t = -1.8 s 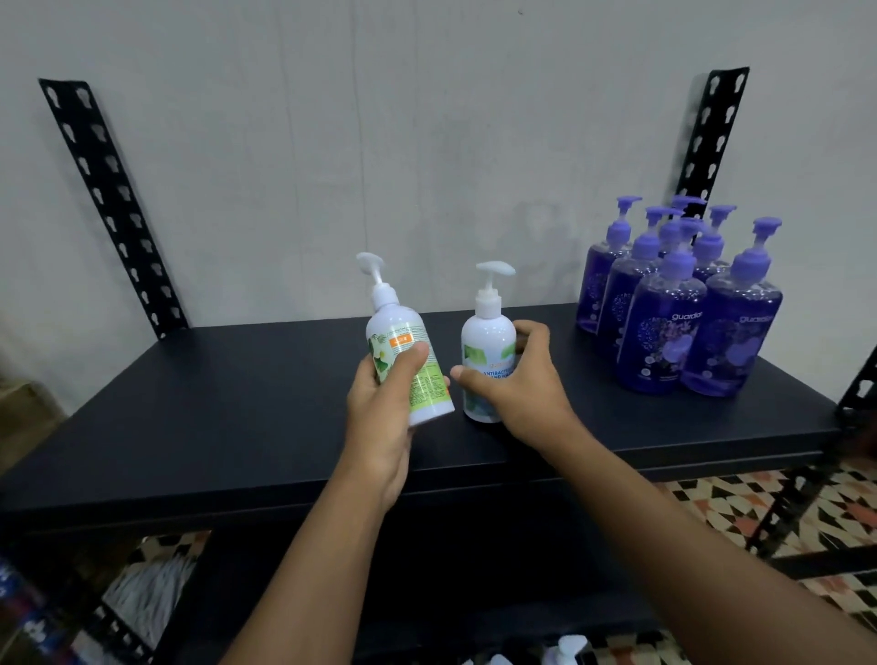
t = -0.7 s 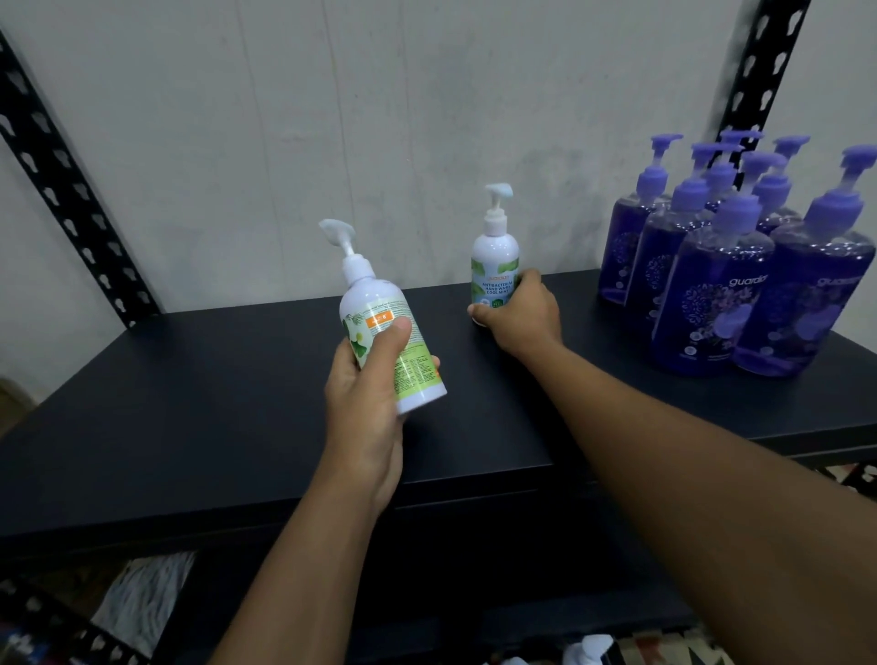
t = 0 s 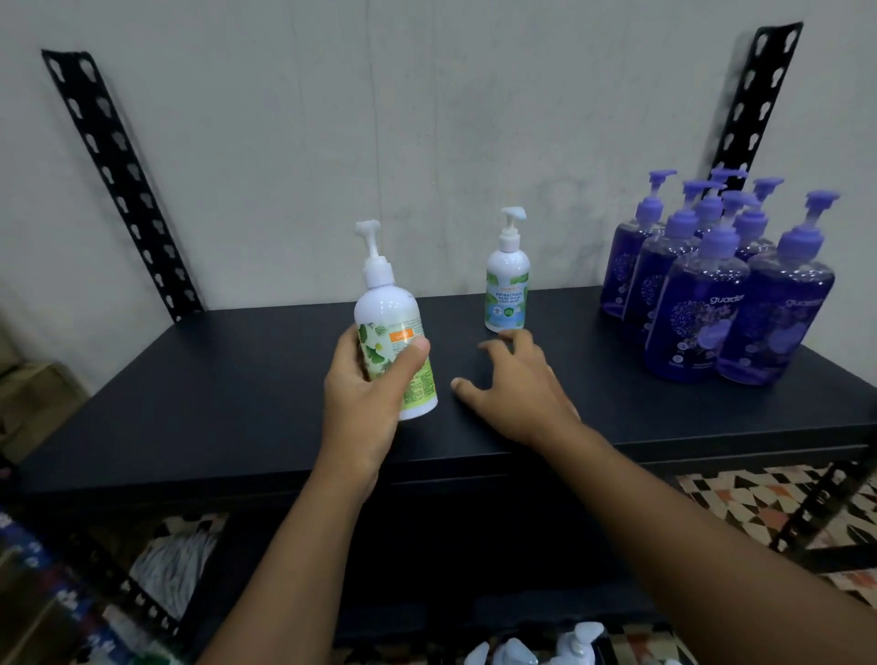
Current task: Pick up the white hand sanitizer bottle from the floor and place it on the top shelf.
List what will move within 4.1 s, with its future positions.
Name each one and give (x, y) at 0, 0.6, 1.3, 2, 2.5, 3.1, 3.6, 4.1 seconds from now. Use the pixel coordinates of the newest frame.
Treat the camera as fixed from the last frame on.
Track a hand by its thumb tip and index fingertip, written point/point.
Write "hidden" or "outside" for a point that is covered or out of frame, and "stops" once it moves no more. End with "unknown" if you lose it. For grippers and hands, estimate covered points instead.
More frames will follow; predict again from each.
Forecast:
white pump bottle with green label: (393, 340) (378, 368) (378, 363) (366, 295) (362, 288) (357, 294) stops
left hand: (426, 340)/(398, 326) (406, 420)/(359, 355) (408, 412)/(367, 380) (389, 323)/(355, 318) (382, 314)/(347, 316) (381, 343)/(327, 329) (529, 492)/(516, 487) outside
right hand: (453, 376)/(482, 345) (443, 393)/(461, 371) (442, 393)/(459, 373) (441, 392)/(456, 364) (440, 393)/(455, 364) (446, 389)/(462, 385) (618, 532)/(620, 551) outside

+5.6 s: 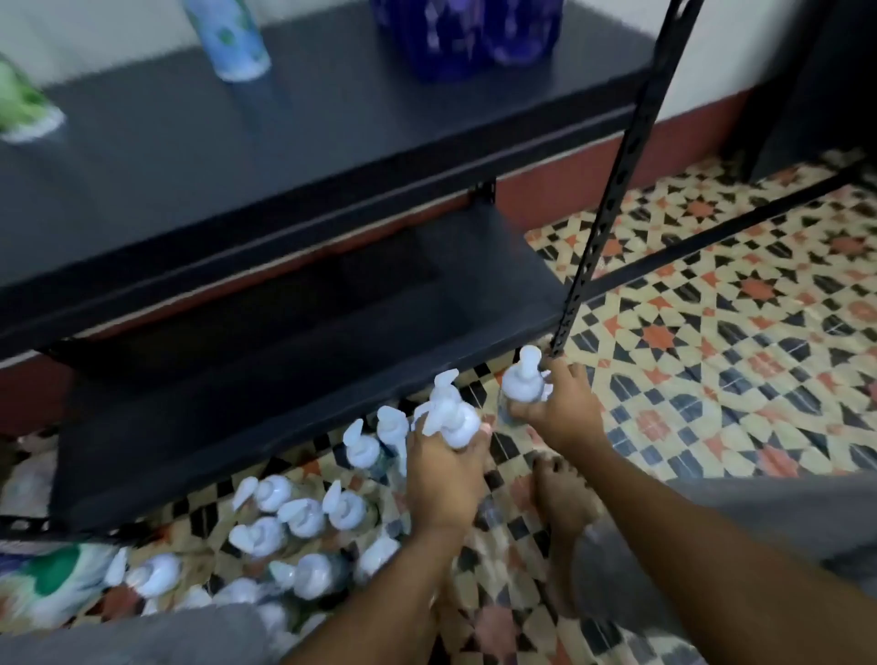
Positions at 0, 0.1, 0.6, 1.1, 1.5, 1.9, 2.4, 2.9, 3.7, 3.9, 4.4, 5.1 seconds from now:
white pump bottle with orange label: (454, 422) (433, 411) outside hidden hidden hidden outside outside (79, 52) (83, 44) (83, 45) (67, 48)
white pump bottle with blue label: (522, 385) (520, 372) (303, 293) hidden hidden hidden (126, 31) (194, 44) (251, 32) (276, 5) outside outside
left hand: (485, 423)/(465, 424) (465, 414)/(447, 408) outside unknown
right hand: (507, 404)/(531, 379) (508, 386)/(530, 354) (240, 240)/(314, 176) unknown

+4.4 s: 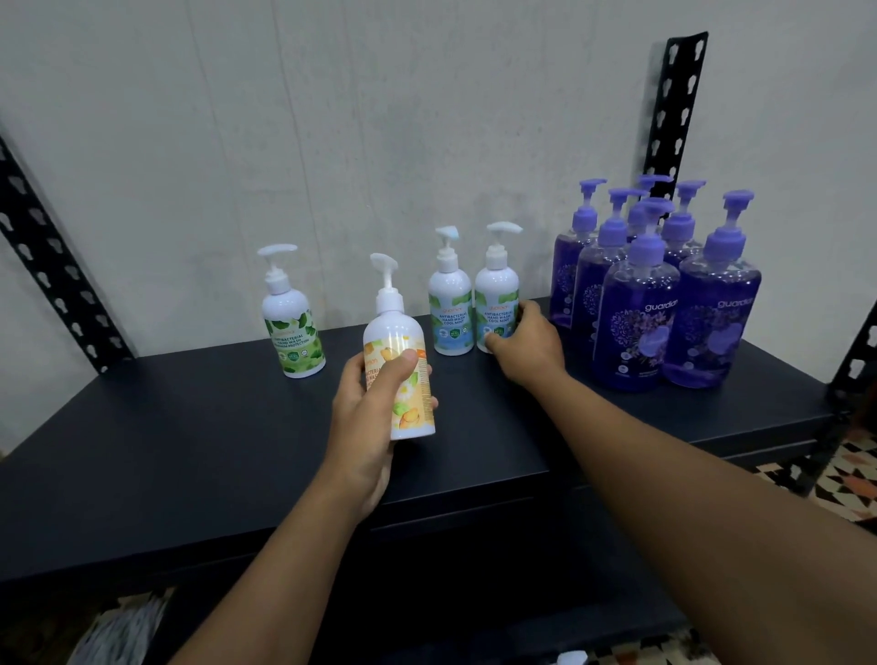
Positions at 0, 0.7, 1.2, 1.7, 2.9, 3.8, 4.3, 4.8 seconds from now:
white pump bottle with orange label: (399, 367) (398, 369) (262, 412) (181, 413) (168, 341) stops
left hand: (412, 355)/(404, 346) (406, 355)/(396, 349) (245, 423)/(220, 406) (159, 442)/(102, 408) (157, 383)/(135, 377) (158, 414)/(114, 404) outside outside
right hand: (487, 337)/(511, 314) (475, 342)/(512, 314) (311, 437)/(334, 413) (233, 448)/(264, 418) (239, 448)/(260, 415) (240, 459)/(260, 447) outside outside

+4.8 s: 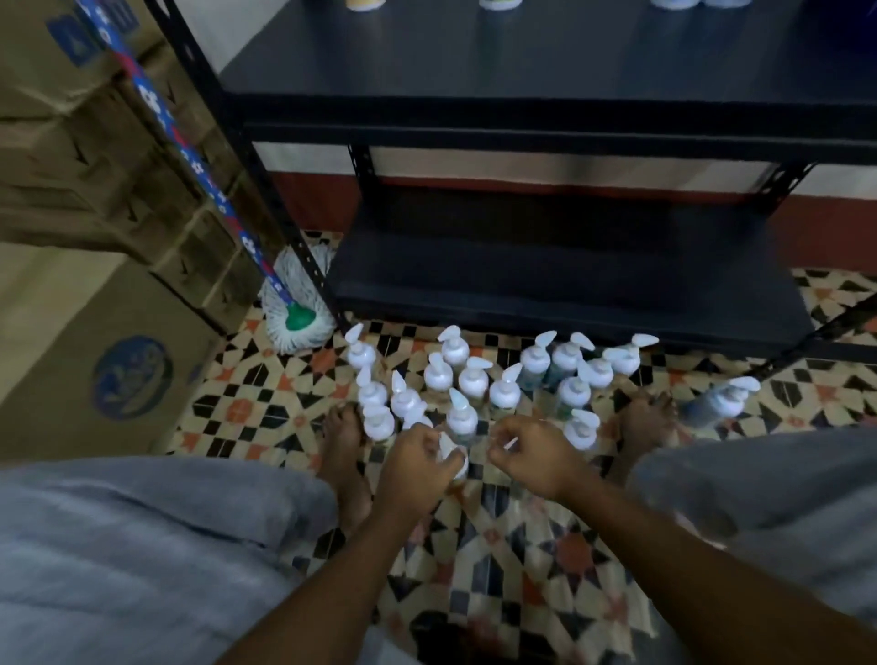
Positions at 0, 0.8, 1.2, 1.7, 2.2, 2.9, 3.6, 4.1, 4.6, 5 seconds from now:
white pump bottle with green label: (535, 472) (534, 473) (537, 472) (553, 425) (590, 151) (598, 118) outside outside outside outside
white pump bottle with green label: (454, 459) (454, 451) (455, 448) (468, 426) (438, 183) (480, 160) (491, 8) outside outside outside
left hand: (464, 453)/(440, 456) (476, 469)/(449, 458) (470, 464)/(448, 464) (483, 421)/(468, 398) (459, 145)/(455, 157) (504, 178)/(482, 156) (520, 26)/(507, 30) outside outside outside
right hand: (487, 447)/(489, 449) (512, 479)/(562, 482) (519, 484)/(545, 479) (547, 424)/(552, 409) (576, 141)/(564, 151) (555, 169)/(571, 130) (570, 26)/outside outside (530, 0)/outside (528, 2)/outside

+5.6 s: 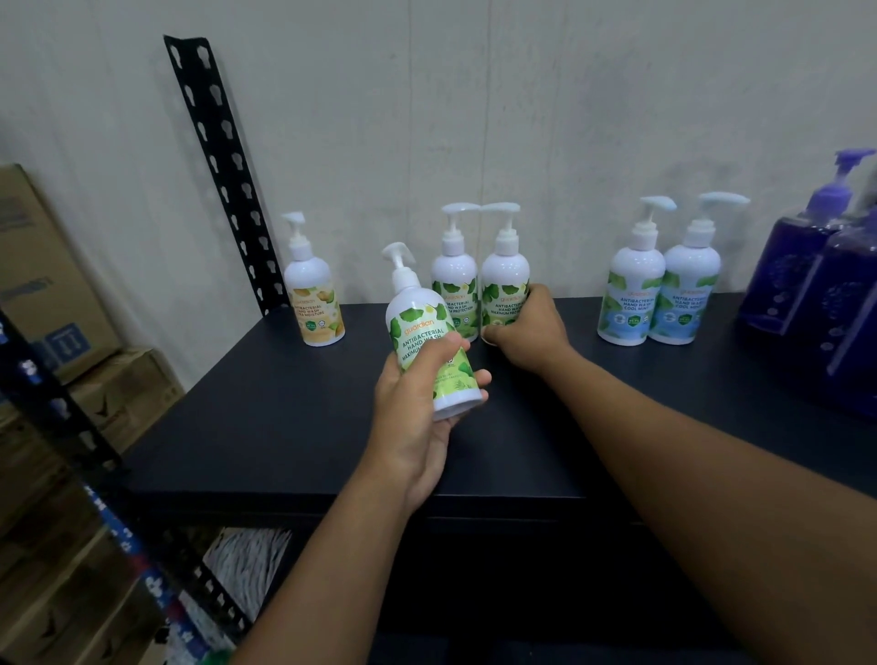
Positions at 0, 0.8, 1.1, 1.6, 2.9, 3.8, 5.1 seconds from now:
white pump bottle with green label: (430, 346) (429, 344) (428, 343) (448, 337) (457, 308) stops
left hand: (460, 339)/(453, 328) (458, 336)/(450, 327) (458, 336)/(449, 324) (486, 356)/(457, 327) (483, 366)/(417, 330) outside outside
right hand: (486, 329)/(517, 300) (485, 330)/(516, 300) (480, 331)/(517, 299) (494, 378)/(502, 369) (505, 384)/(508, 384) outside outside

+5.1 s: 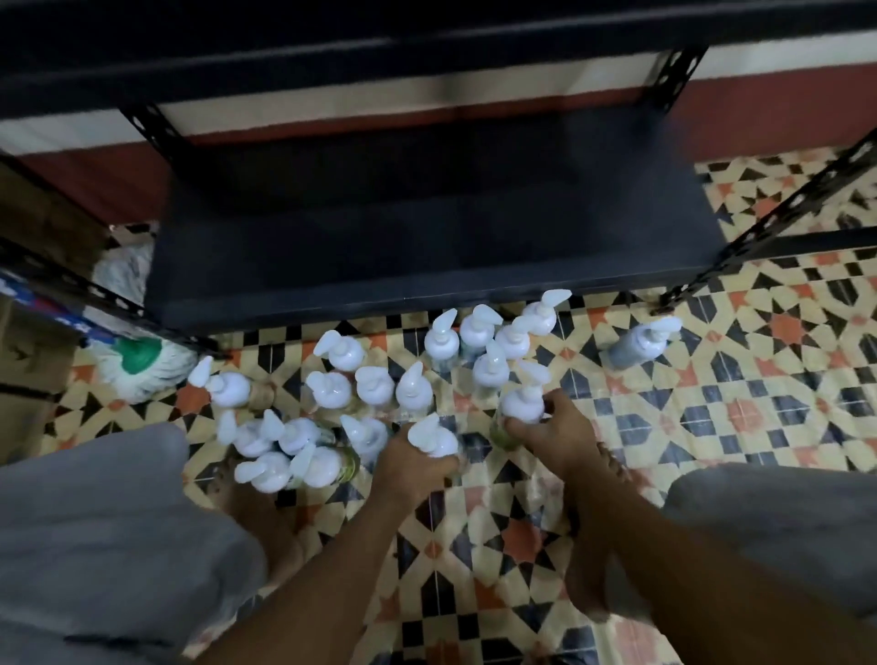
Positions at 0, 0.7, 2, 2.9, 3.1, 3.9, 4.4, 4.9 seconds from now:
white pump bottle with green label: (521, 407) (561, 169) outside hidden outside outside outside outside
white pump bottle with green label: (434, 441) (154, 277) outside hidden hidden outside outside outside
left hand: (459, 459)/(437, 430) (221, 179)/(247, 149) (70, 62)/(173, 92) outside outside outside outside outside
right hand: (504, 421)/(532, 408) (504, 96)/(518, 77) (300, 66)/(301, 52) outside outside outside outside outside

